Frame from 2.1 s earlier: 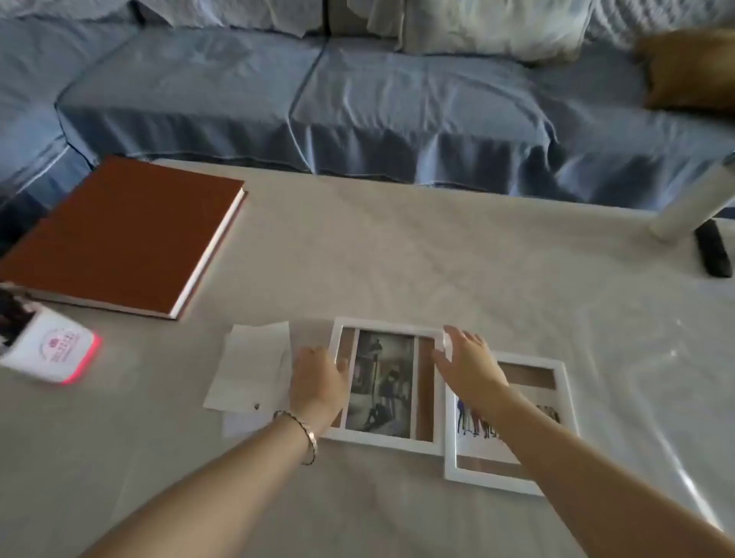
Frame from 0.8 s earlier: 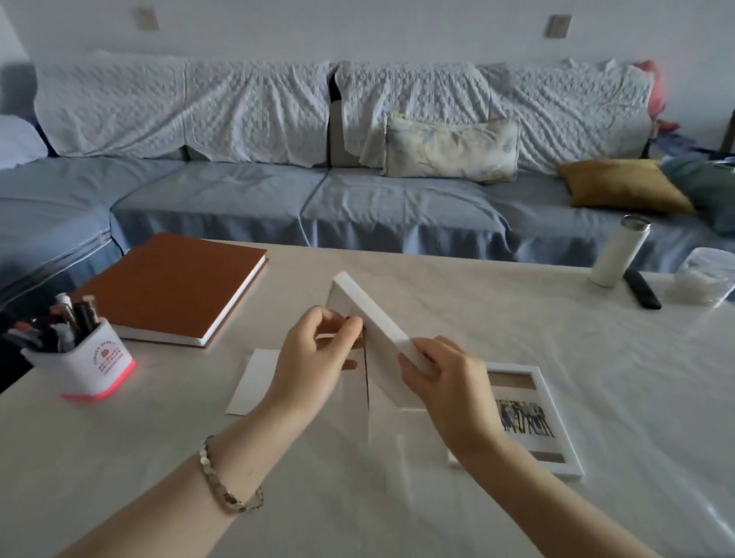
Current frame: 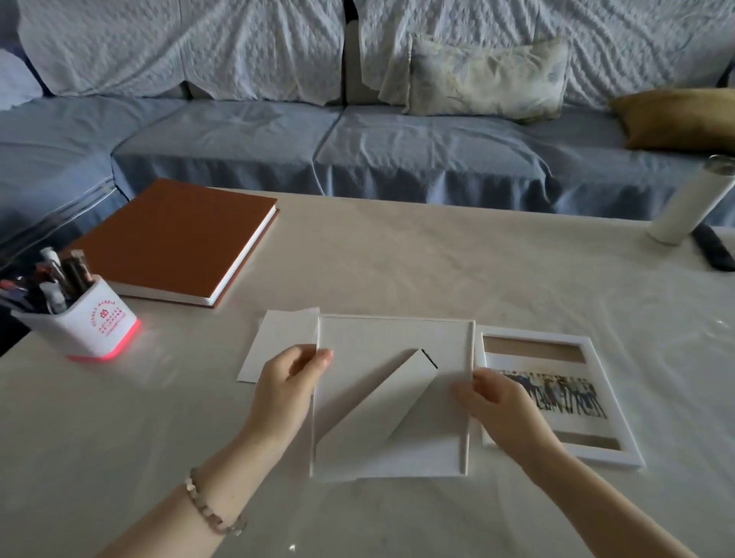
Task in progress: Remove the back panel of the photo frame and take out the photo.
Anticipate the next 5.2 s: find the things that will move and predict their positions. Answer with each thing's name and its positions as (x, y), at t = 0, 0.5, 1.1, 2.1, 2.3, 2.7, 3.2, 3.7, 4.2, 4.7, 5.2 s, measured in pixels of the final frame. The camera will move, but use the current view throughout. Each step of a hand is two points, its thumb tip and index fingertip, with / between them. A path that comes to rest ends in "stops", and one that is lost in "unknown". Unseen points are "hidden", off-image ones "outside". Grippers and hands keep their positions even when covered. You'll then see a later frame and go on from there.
white photo frame: (393, 397) (393, 393) (392, 403) (394, 397) (387, 421) (395, 431) (398, 423) (410, 422) (409, 419) (396, 389) (416, 374)
white and brown back panel with stand: (393, 397) (393, 393) (392, 403) (409, 400) (407, 424) (411, 435) (414, 428) (425, 426) (425, 424) (403, 388) (427, 371)
left hand: (324, 345)/(327, 363) (330, 305)/(329, 343) (327, 301)/(332, 345) (389, 298)/(389, 335) (384, 304)/(396, 323) (408, 311)/(416, 333) (421, 298)/(414, 329) (434, 300)/(418, 316) (426, 294)/(414, 328) (385, 336)/(329, 368) (408, 317)/(355, 352)
right hand: (455, 379)/(448, 389) (471, 330)/(449, 337) (461, 331)/(441, 342) (370, 352)/(386, 287) (375, 342)/(386, 304) (385, 328)/(390, 325) (402, 312)/(412, 311) (407, 318)/(412, 308) (418, 303)/(423, 302) (416, 282)/(427, 283) (397, 308)/(428, 273)

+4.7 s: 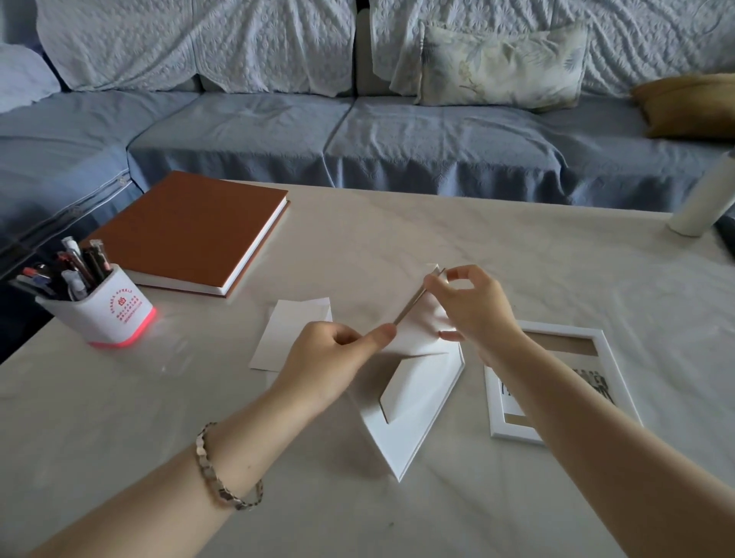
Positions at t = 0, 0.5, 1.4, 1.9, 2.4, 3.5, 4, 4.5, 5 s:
white photo frame: (404, 374) (422, 360) (397, 369) (405, 392) (423, 397) (409, 400) stops
white and brown back panel with stand: (411, 374) (433, 357) (424, 365) (419, 376) (492, 364) (431, 278) (425, 290) stops
black-and-white photo: hidden hidden hidden (390, 395) (413, 400) (413, 400) (413, 400) (426, 403) (336, 306)
left hand: (394, 322)/(339, 352) (417, 304)/(365, 337) (391, 320)/(382, 351) (362, 407)/(348, 423) (362, 404)/(359, 399) (358, 403)/(365, 364) (362, 401)/(373, 376) (392, 395)/(370, 370) (290, 341)/(308, 303)
right hand: (426, 270)/(437, 272) (407, 295)/(438, 261) (393, 307)/(405, 295) (375, 343)/(390, 312) (468, 324)/(460, 308) (461, 274)/(476, 269) (480, 392)/(464, 383) (477, 421)/(468, 412) (472, 408)/(462, 405)

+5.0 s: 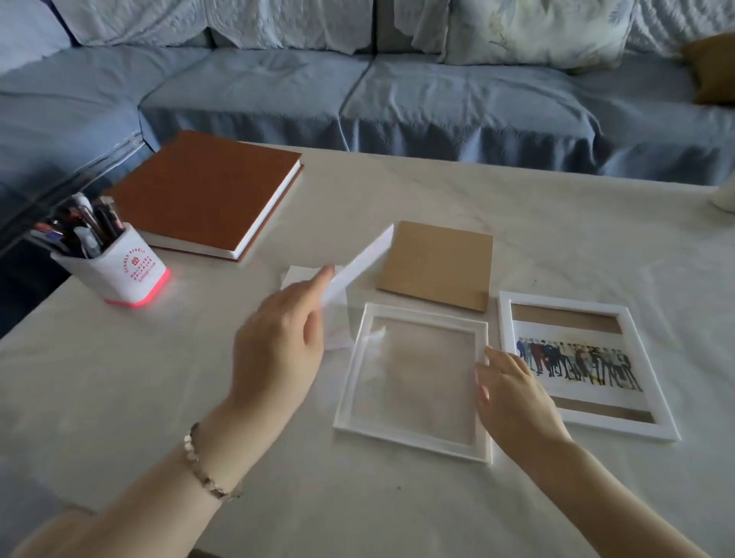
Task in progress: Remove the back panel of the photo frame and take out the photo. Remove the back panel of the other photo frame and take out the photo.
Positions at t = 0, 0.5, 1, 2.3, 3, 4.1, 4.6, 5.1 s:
white photo frame: (581, 362) (581, 362) (581, 362) (610, 314) (577, 278) (575, 441) (561, 412) (556, 402)
white and brown back panel with stand: hidden hidden hidden (611, 315) (580, 294) (585, 443) (579, 417) (574, 407)
black-and-white photo: (354, 268) (226, 330) (234, 330) stops
left hand: (304, 307)/(323, 268) (269, 346)/(270, 311) (437, 491)/(431, 445) (500, 273)/(501, 246) (546, 262)/(548, 247) (527, 372)/(516, 390) (556, 337)/(559, 336) (561, 325)/(571, 325)
right hand: (486, 383)/(476, 379) (483, 380)/(476, 371) (555, 423)/(554, 404) (643, 350)/(640, 346) (667, 324)/(657, 286) (598, 403)/(640, 390) (575, 320)/(565, 293) (602, 304)/(594, 295)

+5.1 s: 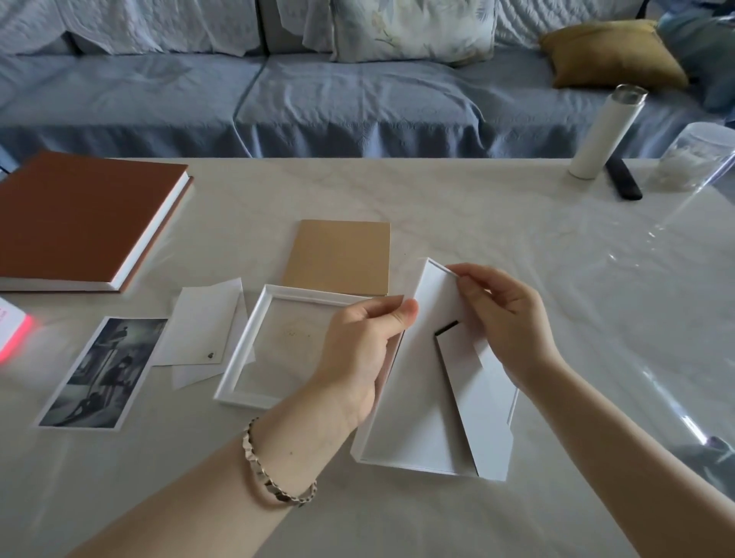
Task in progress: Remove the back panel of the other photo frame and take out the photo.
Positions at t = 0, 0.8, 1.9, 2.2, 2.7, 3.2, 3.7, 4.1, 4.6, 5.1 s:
white photo frame: (439, 374) (458, 392) (469, 416) (474, 417) (460, 373) (459, 379) (459, 393) (457, 385) (453, 385) (466, 408)
white and brown back panel with stand: (442, 376) (462, 393) (473, 416) (479, 417) (468, 373) (467, 379) (470, 393) (469, 385) (464, 385) (479, 406)
left hand: (421, 303)/(430, 301) (423, 309)/(429, 317) (430, 308)/(435, 327) (433, 304)/(444, 320) (429, 289)/(423, 286) (427, 303)/(427, 293) (438, 309)/(438, 305) (437, 304)/(438, 300) (434, 300)/(430, 295) (448, 323)/(434, 317)
right hand: (458, 277)/(445, 270) (446, 291)/(437, 287) (447, 306)/(439, 301) (445, 311)/(433, 306) (411, 313)/(418, 276) (416, 340)/(408, 292) (434, 349)/(413, 304) (431, 340)/(411, 287) (417, 338)/(409, 282) (428, 346)/(428, 330)

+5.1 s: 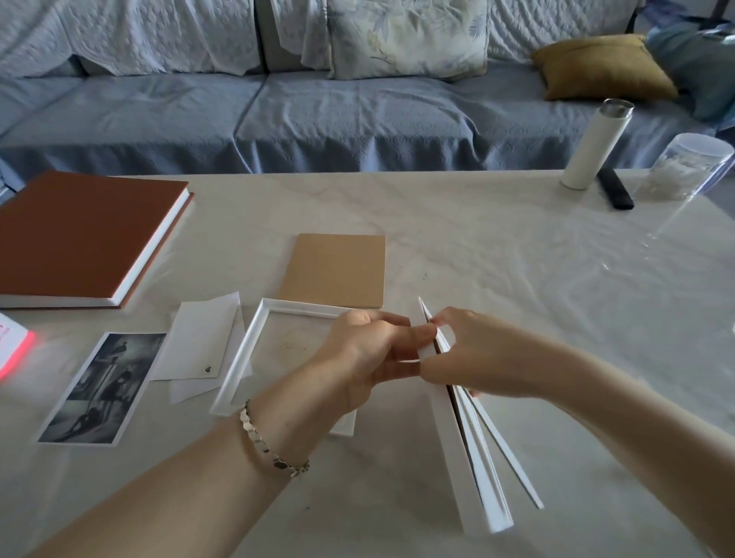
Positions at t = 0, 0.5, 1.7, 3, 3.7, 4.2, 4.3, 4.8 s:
white photo frame: (456, 420) (454, 420) (477, 418) (469, 415) (458, 404) (451, 385) (454, 387) (456, 388)
white and brown back panel with stand: (469, 418) (465, 418) (477, 416) (469, 413) (456, 393) (447, 380) (451, 381) (470, 359)
left hand: (437, 336)/(425, 329) (430, 339)/(428, 332) (431, 437)/(415, 384) (403, 402)/(389, 408) (400, 382)/(390, 395) (374, 386)/(383, 393) (373, 398)/(391, 375) (404, 424)/(413, 381)
right hand: (418, 359)/(419, 342) (417, 362)/(397, 286) (401, 343)/(421, 318) (393, 344)/(413, 316) (402, 416)/(436, 331) (412, 450)/(427, 355) (420, 456)/(434, 360) (458, 446)/(457, 351)

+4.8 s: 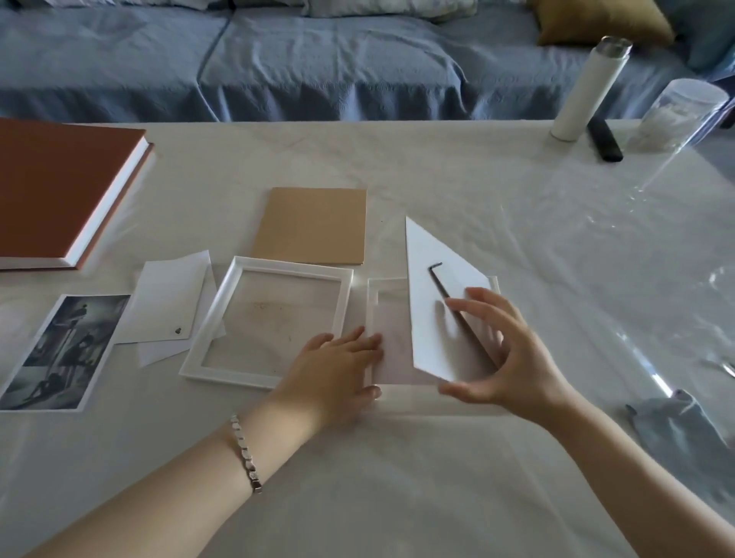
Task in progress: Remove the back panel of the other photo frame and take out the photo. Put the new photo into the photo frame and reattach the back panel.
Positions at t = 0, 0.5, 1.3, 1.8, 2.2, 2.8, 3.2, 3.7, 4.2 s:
white photo frame: (272, 323) (272, 323) (272, 323) (272, 323) (272, 323) (272, 323) (272, 323) (276, 324) (301, 346)
white and brown back panel with stand: (452, 311) (478, 256) (444, 234) stops
color group photo: (396, 339) (435, 343) (435, 343) (433, 345) (437, 351) (324, 302) (106, 322) (48, 343) (61, 346)
left hand: (385, 379)/(395, 337) (393, 387)/(391, 338) (394, 370)/(391, 332) (391, 369)/(394, 332) (391, 368)/(393, 323) (260, 265)/(278, 280) (62, 349)/(41, 328) (94, 375)/(80, 339) (223, 384)/(225, 377)
right hand: (439, 397)/(439, 303) (466, 290)/(464, 227) (415, 328)/(413, 290) (433, 387)/(432, 299) (436, 369)/(446, 302) (374, 305)/(367, 299) (288, 349)/(269, 327) (271, 394)/(275, 381) (318, 416)/(323, 421)

